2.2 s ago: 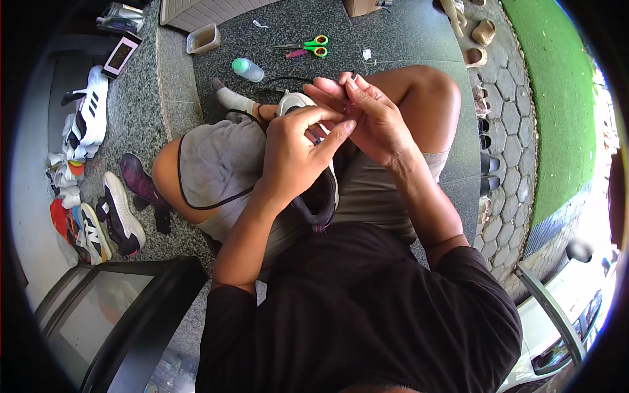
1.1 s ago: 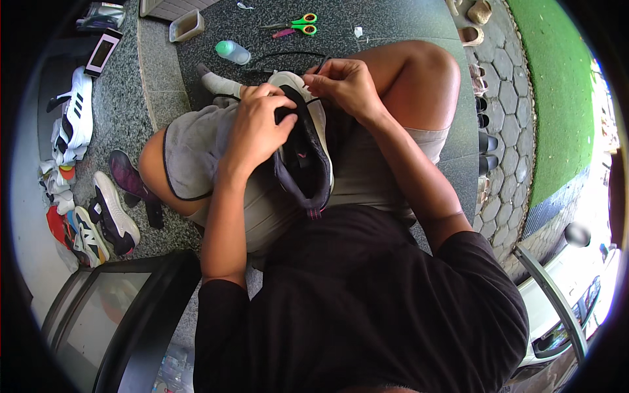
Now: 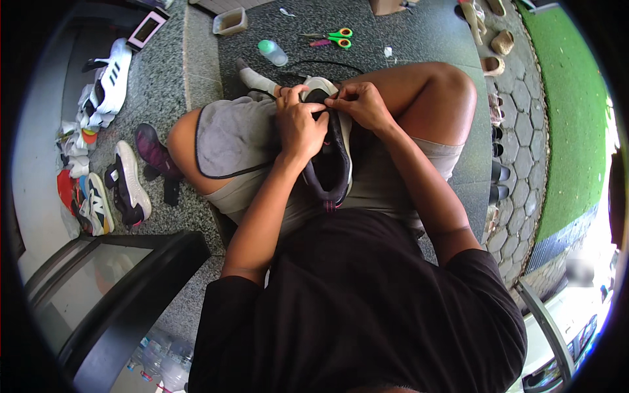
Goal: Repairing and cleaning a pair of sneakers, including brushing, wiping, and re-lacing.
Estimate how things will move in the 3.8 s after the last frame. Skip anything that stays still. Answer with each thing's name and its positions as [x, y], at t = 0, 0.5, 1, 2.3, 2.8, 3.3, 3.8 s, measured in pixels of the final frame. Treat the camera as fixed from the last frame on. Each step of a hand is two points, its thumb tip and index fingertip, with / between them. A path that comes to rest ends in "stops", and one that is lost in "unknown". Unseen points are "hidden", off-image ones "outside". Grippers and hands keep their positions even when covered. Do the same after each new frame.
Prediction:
black sneaker with white sole: [328, 145] [327, 144] [332, 143] [229, 181] stops
black shoelace: [328, 96] [327, 88] [329, 85] [292, 172] [290, 154] [305, 147] [321, 140]
left hand: [325, 113]/[323, 105] [326, 115]/[323, 108] [333, 164]/[328, 163] [238, 177]/[273, 124] [241, 142]/[264, 124] [289, 130]/[274, 112] [309, 153]/[307, 127]
right hand: [329, 102]/[342, 108] [329, 94]/[338, 94] [327, 90]/[334, 93] [320, 157]/[307, 135] [303, 153]/[305, 151] [310, 145]/[312, 140] [321, 152]/[321, 154]

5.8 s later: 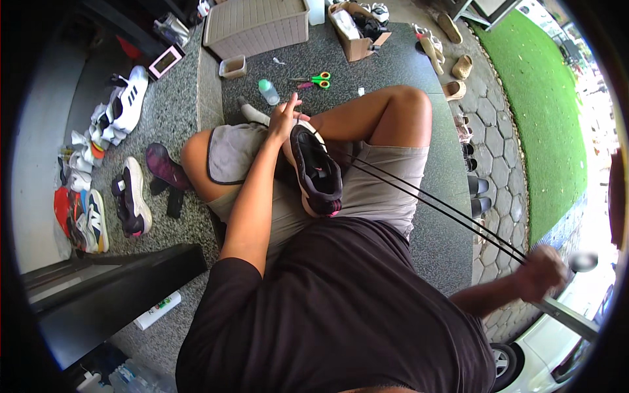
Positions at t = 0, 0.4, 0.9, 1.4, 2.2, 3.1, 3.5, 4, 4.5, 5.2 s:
black shoelace: [413, 192] [339, 156] [325, 158] [338, 173] [364, 129] [326, 125] [316, 132] [308, 133] [290, 182] [369, 173]
left hand: [291, 95]/[298, 102] [285, 93]/[300, 104] [305, 100]/[309, 112] [320, 155]/[325, 145] [307, 116]/[302, 108] [312, 148]/[310, 139] [310, 146]/[310, 139] [302, 148]/[303, 147] [201, 329]/[224, 327] [316, 166]/[320, 156]
right hand: [552, 270]/[546, 273] [370, 156]/[375, 130] [330, 164]/[330, 163] [351, 174]/[358, 176] [387, 109]/[378, 112] [322, 134]/[323, 132] [317, 138]/[319, 135] [311, 148]/[312, 139] [314, 153]/[305, 135] [449, 155]/[438, 168]

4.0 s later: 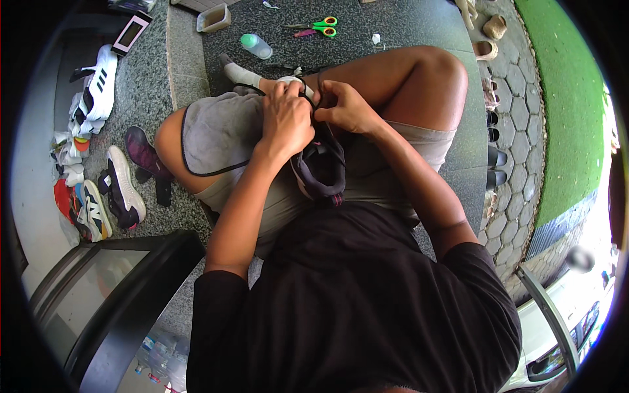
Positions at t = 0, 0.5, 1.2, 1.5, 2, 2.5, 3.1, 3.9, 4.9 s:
black shoelace: [311, 98] [278, 206] [383, 176] [387, 145] [284, 164] [313, 102] [296, 102] [296, 106] [355, 136]
left hand: [303, 118]/[304, 116] outside/[226, 392] [318, 147]/[324, 134] [317, 168]/[313, 166] [274, 247]/[283, 240] [267, 107]/[269, 90] [286, 102]/[281, 91] [290, 110]/[290, 101] [269, 50]/[307, 53]
right hand: [314, 118]/[315, 105] [317, 130]/[304, 108] [488, 179]/[471, 192] [500, 138]/[494, 154] [304, 76]/[290, 44] [323, 89]/[319, 84] [309, 119]/[305, 105] [304, 117]/[301, 106] [446, 111]/[454, 98]

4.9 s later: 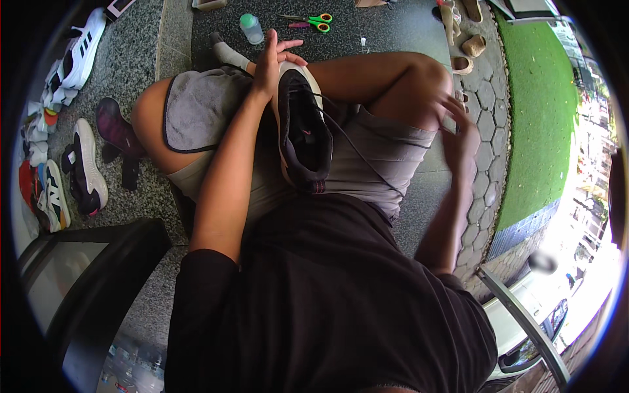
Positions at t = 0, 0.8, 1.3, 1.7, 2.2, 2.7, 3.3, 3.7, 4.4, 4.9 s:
black shoelace: [339, 128] [360, 119] [370, 76] [346, 87] [341, 88] [326, 93] [302, 106] [274, 180] [361, 148] [298, 172]
left hand: [268, 32]/[301, 43] [328, 90]/[324, 86] [308, 112]/[317, 105] [298, 113]/[298, 108] [303, 112]/[301, 98] [293, 105]/[296, 100] [288, 118]/[286, 113] [194, 356]/[200, 347] [300, 136]/[306, 123] [291, 261]/[277, 233]
right hand: [430, 112]/[438, 101] [544, 166]/[534, 142] [409, 86]/[391, 75] [323, 94]/[320, 95] [320, 102]/[320, 100] [306, 110]/[315, 102] [302, 127]/[310, 103] [312, 116]/[309, 101] [449, 161]/[440, 168] [334, 157]/[315, 112]

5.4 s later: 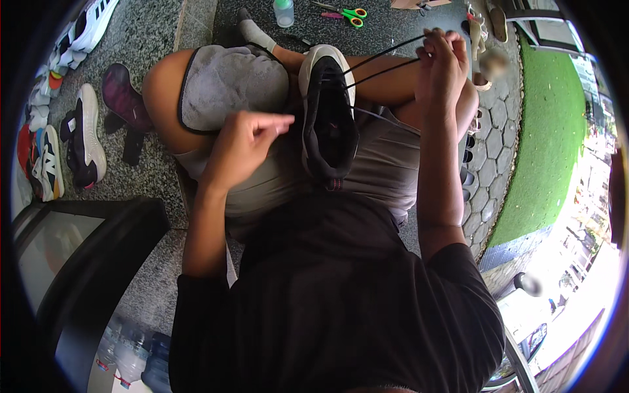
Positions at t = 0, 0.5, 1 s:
black shoelace: [378, 67] [297, 78] [310, 86]
left hand: [283, 131]/[293, 126] [303, 81]/[281, 47] [311, 93]/[299, 56]
right hand: [432, 35]/[441, 33] [332, 102]/[329, 89] [325, 103]/[323, 90]

